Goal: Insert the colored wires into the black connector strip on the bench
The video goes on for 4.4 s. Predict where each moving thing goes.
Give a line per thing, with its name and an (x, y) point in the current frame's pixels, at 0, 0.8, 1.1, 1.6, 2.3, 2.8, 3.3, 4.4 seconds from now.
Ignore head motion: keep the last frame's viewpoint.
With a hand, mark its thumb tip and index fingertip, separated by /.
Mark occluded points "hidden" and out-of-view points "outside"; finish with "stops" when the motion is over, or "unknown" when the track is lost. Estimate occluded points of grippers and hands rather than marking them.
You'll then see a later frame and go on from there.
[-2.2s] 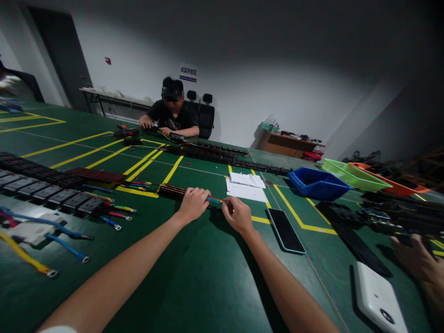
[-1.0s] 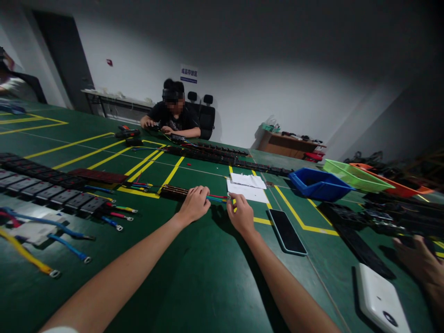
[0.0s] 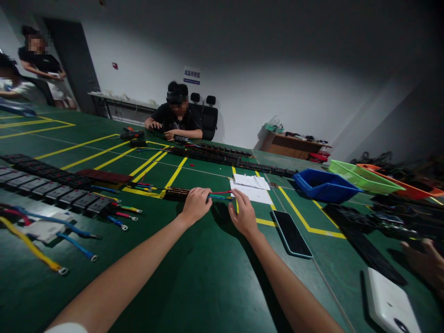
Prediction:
right hand: (232, 204)/(230, 189) (233, 200)/(232, 197) (232, 200)/(231, 199) (232, 203)/(231, 190) (233, 203)/(231, 189) (232, 200)/(230, 198) (233, 203)/(231, 191) (232, 200)/(229, 199)

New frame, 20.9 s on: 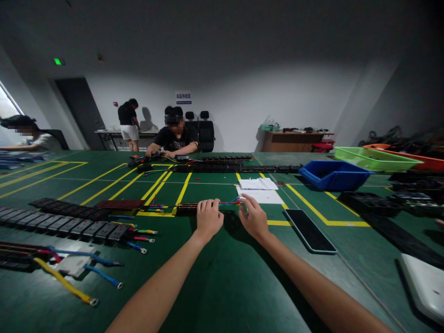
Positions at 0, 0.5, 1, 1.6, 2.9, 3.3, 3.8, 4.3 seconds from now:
right hand: (242, 207)/(237, 200) (242, 208)/(236, 200) (243, 207)/(238, 197) (245, 208)/(236, 197) (244, 209)/(238, 196) (248, 204)/(245, 201) (251, 203)/(247, 202) (248, 201)/(244, 206)

